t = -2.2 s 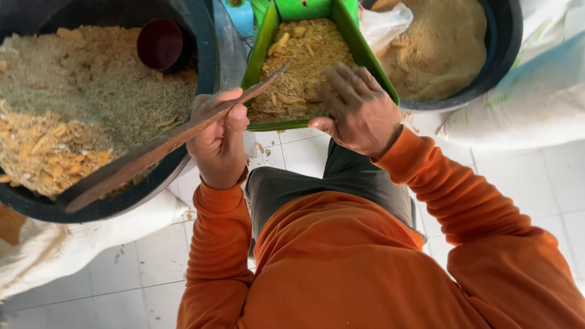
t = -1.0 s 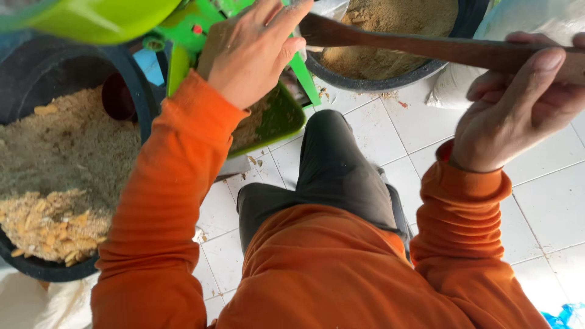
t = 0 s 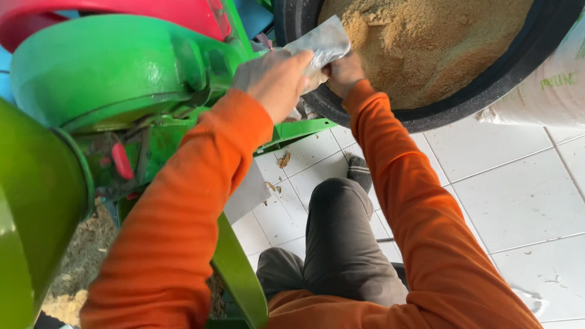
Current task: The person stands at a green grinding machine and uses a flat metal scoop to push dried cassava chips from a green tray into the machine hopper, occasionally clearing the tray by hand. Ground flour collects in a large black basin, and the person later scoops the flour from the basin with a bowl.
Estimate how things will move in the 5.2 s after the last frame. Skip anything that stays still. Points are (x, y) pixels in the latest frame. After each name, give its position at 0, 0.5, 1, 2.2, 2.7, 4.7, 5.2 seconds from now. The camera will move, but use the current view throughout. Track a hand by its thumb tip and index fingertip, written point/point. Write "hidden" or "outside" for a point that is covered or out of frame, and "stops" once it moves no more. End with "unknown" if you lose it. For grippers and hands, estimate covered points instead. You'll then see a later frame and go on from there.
long flat wooden spatula: (407, 44) (416, 35) hidden (380, 53) (379, 79) hidden (442, 55)
clear plastic bag sleeve: (315, 48) (326, 58) (325, 29) (321, 37) (328, 57) stops
left hand: (305, 81)/(305, 60) (340, 46)/(355, 24) (337, 53)/(344, 48) (349, 45)/(356, 38) (342, 47)/(348, 45) (339, 47)/(344, 44) (343, 40)/(352, 35)
right hand: (321, 35)/(324, 29) outside (305, 42)/(305, 42) (409, 37)/(407, 39) (394, 92)/(394, 88) unknown

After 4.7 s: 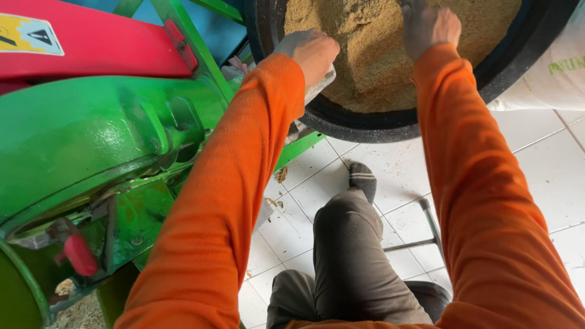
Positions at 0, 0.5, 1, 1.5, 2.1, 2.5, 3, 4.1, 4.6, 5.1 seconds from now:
long flat wooden spatula: hidden (437, 56) (414, 74) (357, 63) (342, 76) (334, 83) (363, 62) (354, 63) (342, 76) (369, 109)
clear plastic bag sleeve: (311, 69) (314, 70) (318, 72) (321, 81) (314, 84) (315, 80) (312, 68) (318, 84) (313, 81) (318, 78)
left hand: (321, 61)/(326, 58) (324, 53)/(332, 46) (321, 53)/(327, 56) (333, 60)/(337, 62) (336, 55)/(337, 58) (326, 60)/(326, 62) (334, 51)/(339, 48) (332, 65)/(337, 57) (327, 54)/(330, 49) (328, 90)/(330, 74)

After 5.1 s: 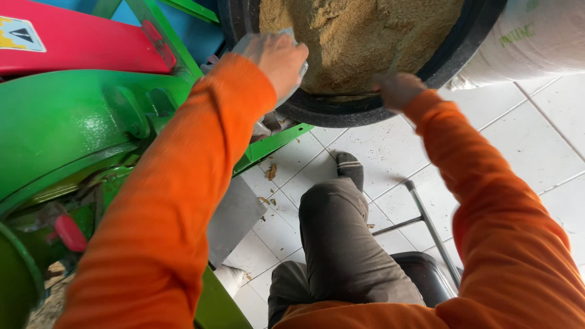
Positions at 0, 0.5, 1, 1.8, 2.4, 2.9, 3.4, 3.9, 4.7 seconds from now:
long flat wooden spatula: (343, 94) (330, 53) (349, 63) (372, 91) (365, 94) (339, 122) (324, 117) (342, 101) (336, 98)
clear plastic bag sleeve: (288, 64) (268, 78) (268, 78) (283, 66) (286, 74) (271, 80) stops
left hand: (298, 74)/(298, 59) (260, 221)/(254, 177) (256, 216)/(253, 187) (277, 50)/(281, 49) (281, 51)/(288, 45) (276, 134)/(272, 103) outside/(175, 315) outside outside
right hand: (383, 93)/(376, 87) (354, 54)/(347, 47) (370, 80)/(372, 73) (385, 120)/(387, 99) (381, 122)/(381, 99) (370, 135)/(352, 121) (340, 138)/(332, 123) (361, 130)/(358, 115) (362, 117)/(355, 105)

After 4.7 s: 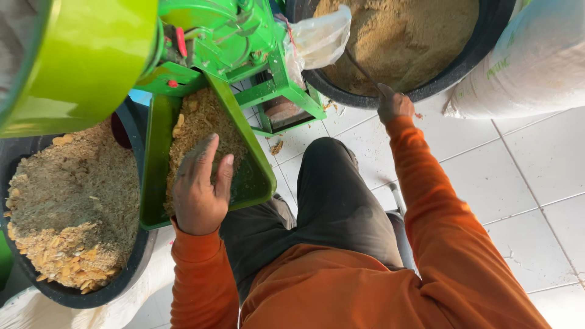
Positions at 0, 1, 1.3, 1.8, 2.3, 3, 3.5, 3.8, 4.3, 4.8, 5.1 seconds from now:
long flat wooden spatula: (363, 70) (211, 172) (135, 196) (156, 189) (151, 187) (148, 202) (154, 206) (166, 198) (175, 221) (178, 223) (176, 226)
yellow dried cassava chip: (178, 125) (178, 125) (178, 125) (178, 125) (178, 125) hidden hidden hidden hidden (197, 130) (203, 129)
left hand: (230, 158)/(213, 136) (197, 168)/(189, 158) (201, 164)/(190, 153) (201, 165)/(192, 156) (200, 164)/(193, 156) (202, 129)/(203, 124) (207, 119)/(208, 110) (205, 125)/(208, 113) (197, 134)/(202, 123) stops
right hand: (378, 90)/(375, 81) (259, 203)/(245, 193) (166, 213)/(157, 215) (185, 207)/(178, 215) (185, 213)/(177, 214) (188, 229)/(178, 232) (191, 232)/(182, 233) (207, 220)/(201, 225) (219, 258)/(216, 262) (223, 261)/(221, 265) (220, 262)/(216, 269)

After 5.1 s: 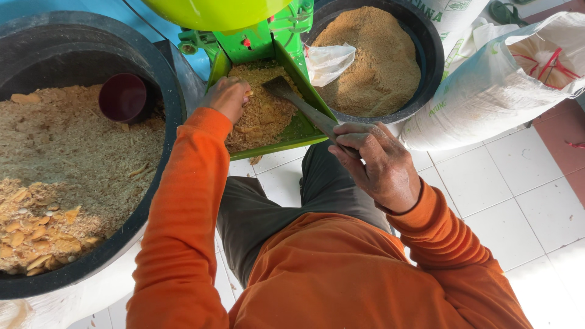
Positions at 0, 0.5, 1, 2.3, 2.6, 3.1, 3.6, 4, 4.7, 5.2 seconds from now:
long flat wooden spatula: (309, 111) (306, 115) (271, 96) (310, 91) (298, 95) (295, 96) (310, 115) (309, 98) stops
yellow dried cassava chip: (250, 93) (251, 91) (241, 73) (242, 84) (238, 80) (239, 81) hidden hidden hidden hidden
left hand: (241, 100)/(246, 94) (247, 94)/(249, 91) (239, 74)/(238, 69) (247, 91)/(241, 84) (244, 86)/(241, 75) (237, 85)/(242, 78) (242, 85)/(245, 77) (243, 95)/(250, 88) stops
right hand: (333, 151)/(346, 142) (335, 151)/(347, 144) (295, 126)/(301, 116) (311, 130)/(314, 118) (309, 125)/(314, 116) (307, 139)/(310, 129) (325, 173)/(327, 160) (401, 157)/(421, 130) (580, 102)/outside (581, 93)/outside

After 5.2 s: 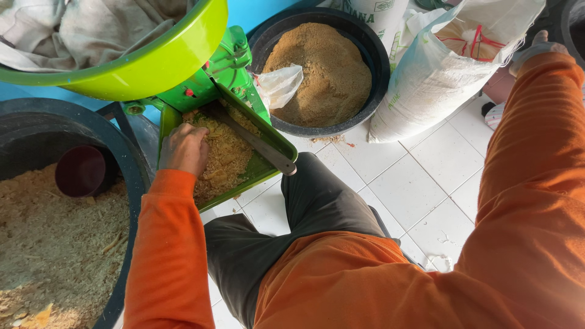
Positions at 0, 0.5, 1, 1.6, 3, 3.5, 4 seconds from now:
long flat wooden spatula: (250, 138) (250, 138) (250, 138) (225, 144) (204, 157) (234, 152) (271, 171)
left hand: (201, 140)/(207, 130) (205, 142)/(212, 131) (206, 140)/(213, 131) (192, 137)/(197, 119) (203, 181)/(200, 196) (222, 161)/(216, 154) (207, 143)/(209, 147)
right hand: (511, 61)/(534, 40) (492, 53)/(518, 24) (310, 202)/(289, 158) (272, 165)/(270, 150) (253, 177)/(253, 170) (283, 166)/(285, 160) (326, 169)/(331, 163)

